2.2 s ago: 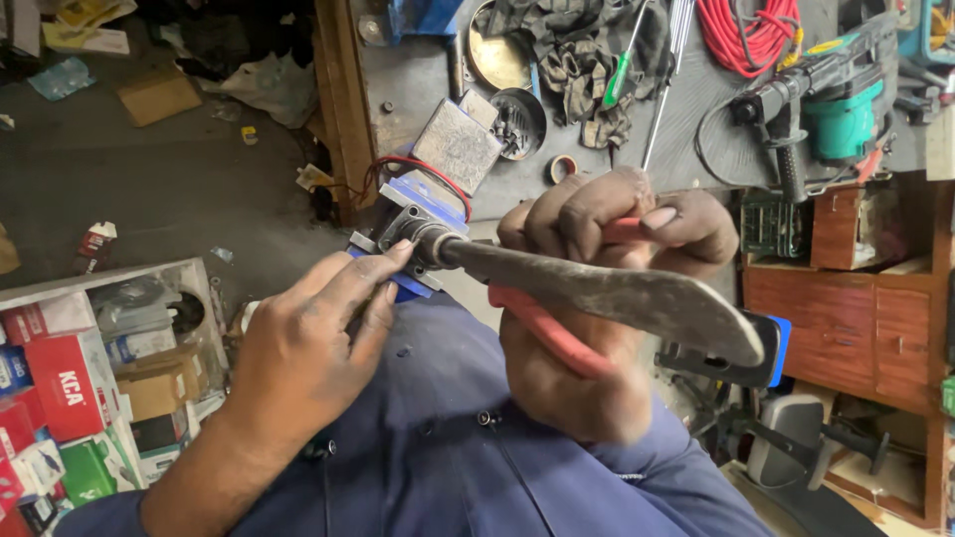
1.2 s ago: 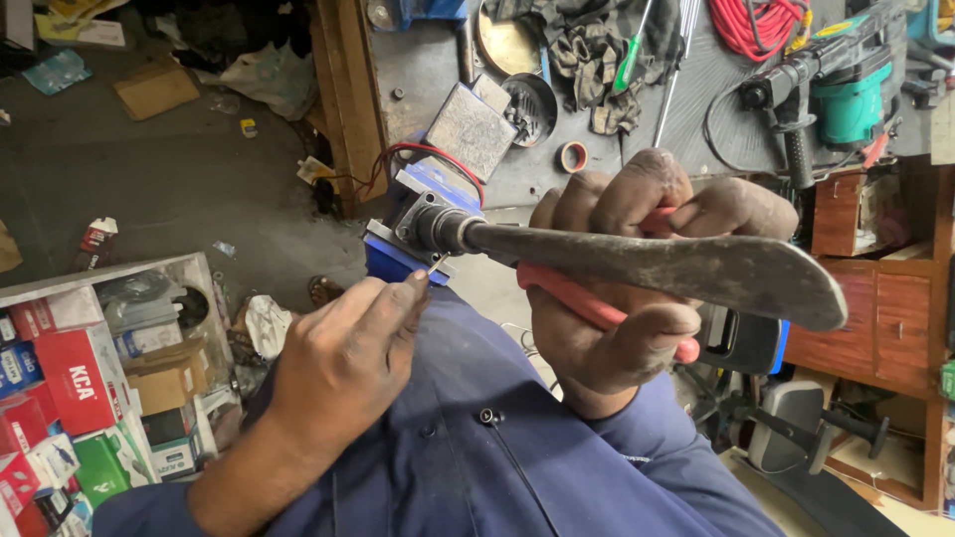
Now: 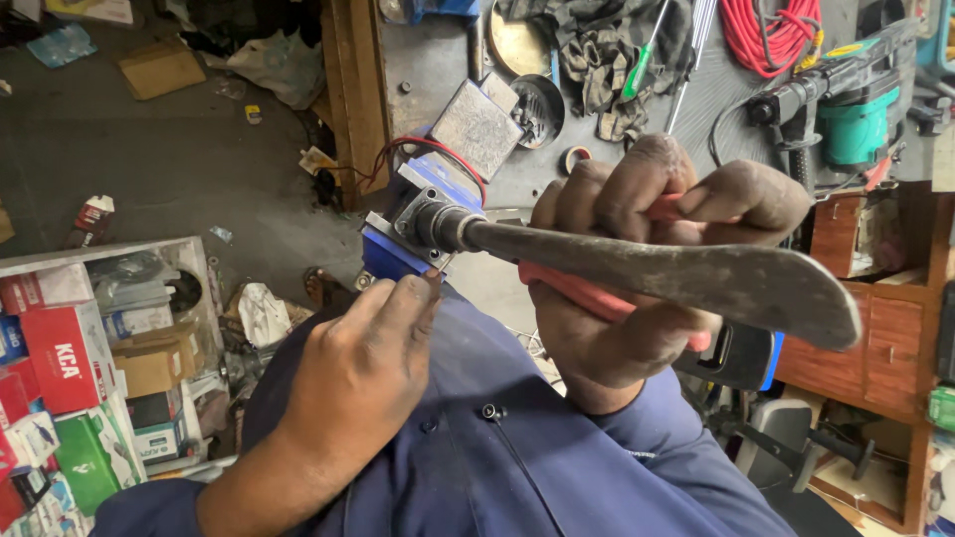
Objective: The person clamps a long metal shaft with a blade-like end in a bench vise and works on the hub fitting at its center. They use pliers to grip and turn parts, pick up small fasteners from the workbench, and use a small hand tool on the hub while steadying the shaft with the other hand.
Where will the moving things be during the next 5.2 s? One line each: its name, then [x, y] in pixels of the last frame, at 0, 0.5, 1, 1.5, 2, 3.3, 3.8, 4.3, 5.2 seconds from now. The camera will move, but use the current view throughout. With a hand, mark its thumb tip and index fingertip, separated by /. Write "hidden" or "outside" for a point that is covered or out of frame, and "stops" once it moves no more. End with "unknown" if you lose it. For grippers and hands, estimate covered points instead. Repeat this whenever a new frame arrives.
red-handled pliers: [582, 273] [582, 283] [623, 206] [655, 197] [629, 250] [632, 338] [679, 253] [634, 147] [636, 217]
small thin screwdriver: [436, 267] [436, 270] [441, 267] hidden hidden hidden [412, 260] [439, 273] [411, 269]
left hand: [432, 304]/[424, 293] [436, 306]/[427, 293] [442, 299]/[426, 296] [427, 290]/[424, 266] [454, 208]/[584, 139] [466, 214]/[505, 161] [454, 256]/[439, 170] [472, 254]/[447, 185] [444, 254]/[453, 192]
right hand: [684, 320]/[697, 213] [681, 347]/[678, 217] [765, 329]/[723, 95] [787, 79]/[676, 108] [673, 322]/[656, 152] [655, 340]/[594, 198] [782, 325]/[752, 153] [803, 123]/outside [756, 342]/[757, 156]

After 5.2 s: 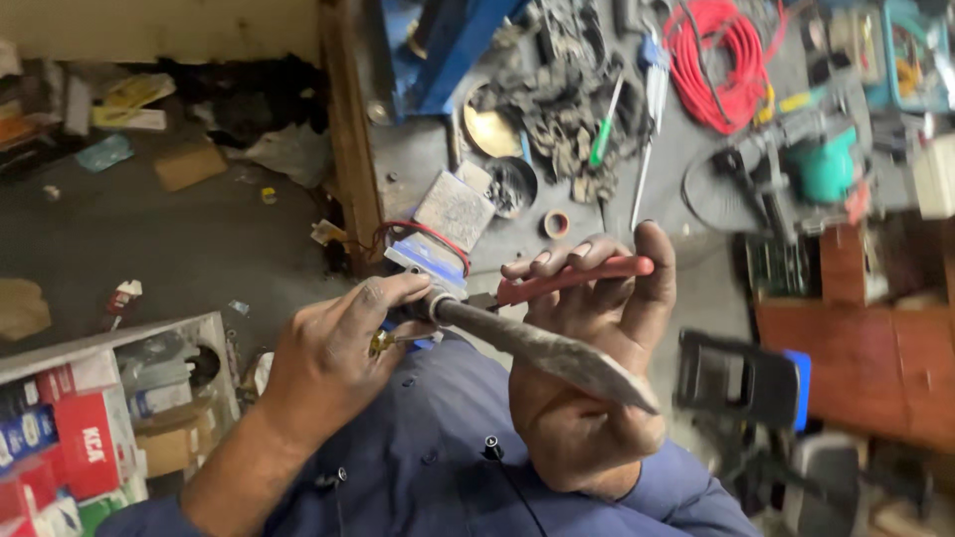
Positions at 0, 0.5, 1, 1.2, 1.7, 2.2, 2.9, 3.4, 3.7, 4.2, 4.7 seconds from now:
red-handled pliers: [552, 291] [514, 345] [533, 353] [536, 352] [522, 320] [515, 319] [515, 311] [522, 281] [531, 279] [565, 297] [537, 327]
small thin screwdriver: [388, 340] [296, 303] [306, 314] [322, 317] [362, 325] [373, 327] [379, 324] [382, 324] [386, 326] [392, 327] [392, 333]
left hand: [419, 324]/[418, 274] [352, 296]/[343, 243] [330, 308]/[324, 309] [326, 319]/[329, 317] [348, 348]/[352, 318] [344, 353]/[364, 318] [363, 347]/[372, 321] [363, 348]/[371, 323] [371, 349]/[374, 326] [379, 351]/[377, 332] [380, 352]/[380, 333]
right hand: [640, 389]/[649, 233] [578, 420]/[591, 333] [655, 397]/[608, 321] [685, 411]/[609, 313] [714, 380]/[606, 306] [706, 365]/[593, 304] [701, 332]/[587, 315] [639, 313]/[611, 194] [625, 304]/[586, 183] [601, 354]/[562, 262] [642, 350]/[580, 306]

